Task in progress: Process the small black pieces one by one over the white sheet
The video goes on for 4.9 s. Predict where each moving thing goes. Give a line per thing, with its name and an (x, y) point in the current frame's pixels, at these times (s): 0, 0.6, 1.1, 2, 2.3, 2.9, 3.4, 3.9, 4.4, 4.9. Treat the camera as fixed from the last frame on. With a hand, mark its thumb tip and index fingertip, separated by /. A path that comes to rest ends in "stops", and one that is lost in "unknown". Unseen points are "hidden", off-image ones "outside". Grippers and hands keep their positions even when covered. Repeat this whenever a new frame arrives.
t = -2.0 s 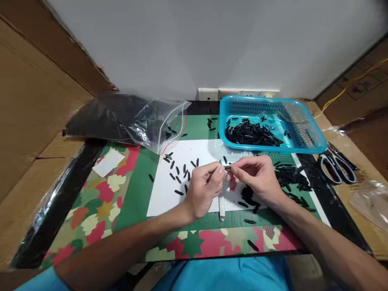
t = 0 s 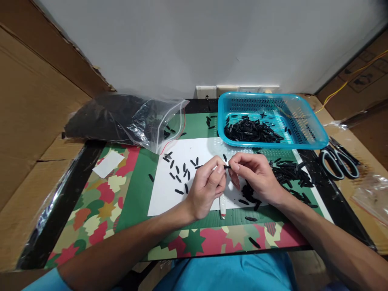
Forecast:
small black piece: (227, 167) (227, 166) (226, 168) (255, 135) (262, 126) hidden hidden hidden hidden hidden
left hand: (226, 165)/(221, 179) (226, 164)/(217, 179) (225, 164)/(218, 179) (223, 161)/(222, 176) (213, 155)/(222, 166) (210, 158)/(226, 160) (207, 156)/(222, 160) (216, 157)/(221, 169) (221, 162)/(219, 176) (219, 162)/(219, 176)
right hand: (230, 165)/(233, 177) (230, 163)/(240, 177) (230, 164)/(237, 178) (244, 160)/(256, 180) (257, 140)/(260, 135) (214, 197)/(213, 196) (207, 203)/(211, 196) (224, 170)/(221, 168) (226, 166)/(226, 163) (227, 165)/(226, 165)

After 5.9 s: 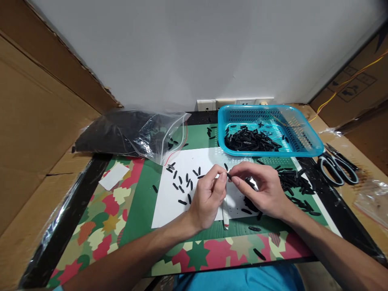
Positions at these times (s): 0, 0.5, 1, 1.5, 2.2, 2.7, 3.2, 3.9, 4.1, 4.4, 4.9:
small black piece: (229, 176) (230, 179) (234, 182) (233, 180) (233, 181) (235, 183) (229, 178) stops
left hand: (226, 175)/(226, 185) (229, 177)/(230, 189) (233, 184)/(230, 192) (230, 179)/(232, 188) (231, 180)/(230, 190) (233, 185)/(231, 193) (227, 176)/(225, 187) (228, 177)/(227, 183) (229, 177)/(227, 187) (227, 175)/(225, 189) (226, 174)/(225, 188)
right hand: (233, 178)/(229, 179) (233, 178)/(229, 185) (236, 183)/(240, 197) (232, 180)/(234, 192) (231, 181)/(233, 187) (235, 182)/(238, 195) (230, 187)/(233, 187) stops

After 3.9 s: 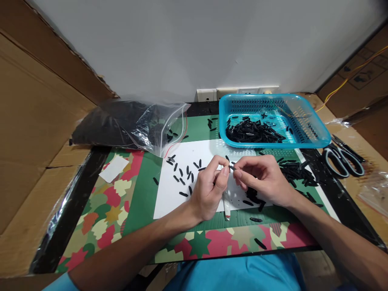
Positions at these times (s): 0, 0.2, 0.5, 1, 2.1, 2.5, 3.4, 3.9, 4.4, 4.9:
handful of small black pieces: hidden hidden hidden hidden hidden hidden (211, 193) (216, 191) (220, 189) (208, 180)
left hand: (229, 169)/(228, 175) (230, 169)/(228, 179) (228, 167)/(226, 181) (226, 166)/(225, 180) (225, 163)/(220, 177) (224, 162)/(220, 178) (215, 152)/(228, 169) unknown
right hand: (229, 178)/(234, 180) (229, 180)/(233, 181) (229, 178)/(234, 182) (229, 180)/(234, 180) (234, 170)/(234, 174) (235, 170)/(235, 175) (216, 204)/(210, 204) (219, 196)/(208, 192) (213, 235)/(209, 225) (216, 221)/(209, 219)

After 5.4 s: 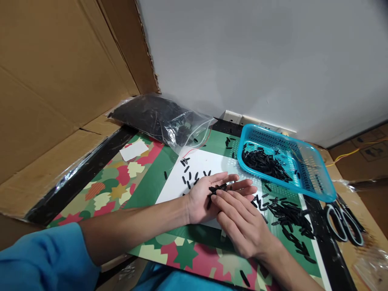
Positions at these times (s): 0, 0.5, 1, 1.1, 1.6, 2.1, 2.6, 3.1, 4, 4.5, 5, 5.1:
handful of small black pieces: (217, 191) (224, 192) (223, 192) (224, 191) (226, 191) (225, 190) (223, 188) (222, 191) (222, 191) (223, 192) (224, 195) (224, 195)
small black piece: hidden (259, 180) (241, 182) (241, 180) (240, 178) (240, 179) (236, 178) (264, 169) hidden hidden hidden hidden
small black piece: hidden hidden hidden hidden hidden hidden hidden hidden (233, 188) (239, 180) (239, 184) (240, 184)
left hand: (230, 175)/(236, 178) (239, 177)/(229, 193) (238, 175)/(235, 188) (239, 177)/(234, 188) (240, 172)/(232, 189) (240, 173)/(230, 187) (237, 174)/(226, 186) (235, 176)/(231, 188) (237, 172)/(232, 185) (239, 176)/(230, 190) stops
right hand: (227, 225)/(215, 219) (262, 180)/(261, 183) (246, 180)/(246, 183) (245, 179)/(246, 183) (245, 181)/(245, 183) (242, 183)/(240, 180) (242, 183)/(239, 182) (265, 174)/(264, 171) (240, 191)/(236, 191) (244, 181)/(239, 183) (243, 184)/(240, 190) (244, 183)/(241, 191)

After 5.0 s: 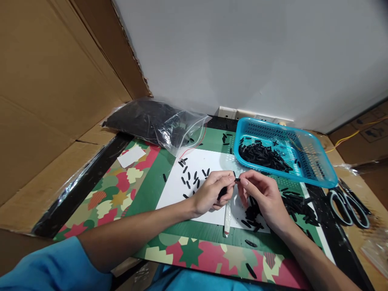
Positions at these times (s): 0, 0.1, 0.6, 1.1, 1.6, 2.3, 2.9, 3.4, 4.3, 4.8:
right hand: (240, 179)/(239, 186) (241, 178)/(239, 186) (241, 178)/(239, 184) (242, 176)/(240, 185) (241, 178)/(240, 191) (241, 178)/(241, 192) (241, 178)/(244, 194) (241, 178)/(241, 193) (241, 177)/(237, 179) (243, 176)/(239, 183)

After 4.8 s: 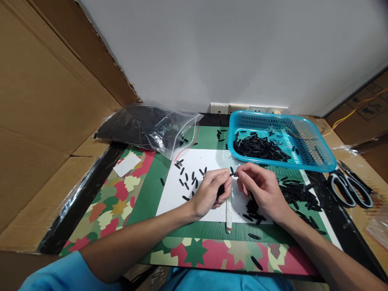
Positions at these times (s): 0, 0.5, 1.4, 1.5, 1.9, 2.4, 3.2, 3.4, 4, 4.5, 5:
small black piece: hidden hidden hidden hidden hidden (226, 182) (231, 175) (231, 175) (233, 174) (233, 176) (264, 151)
left hand: (232, 170)/(226, 187) (231, 170)/(226, 187) (229, 170)/(227, 187) (229, 170)/(227, 187) (227, 168)/(232, 178) (227, 167)/(233, 177) (229, 168)/(228, 183) (229, 168)/(226, 185) (230, 167)/(224, 186) (231, 169)/(223, 189) (226, 166)/(229, 183)
right hand: (238, 173)/(236, 180) (237, 173)/(237, 182) (241, 174)/(247, 187) (244, 175)/(249, 187) (233, 187)/(230, 187) (234, 185)/(229, 184) (236, 178)/(234, 177) (237, 178)/(235, 179) (239, 176)/(235, 178) (238, 176)/(238, 184) (264, 156)/(264, 152)

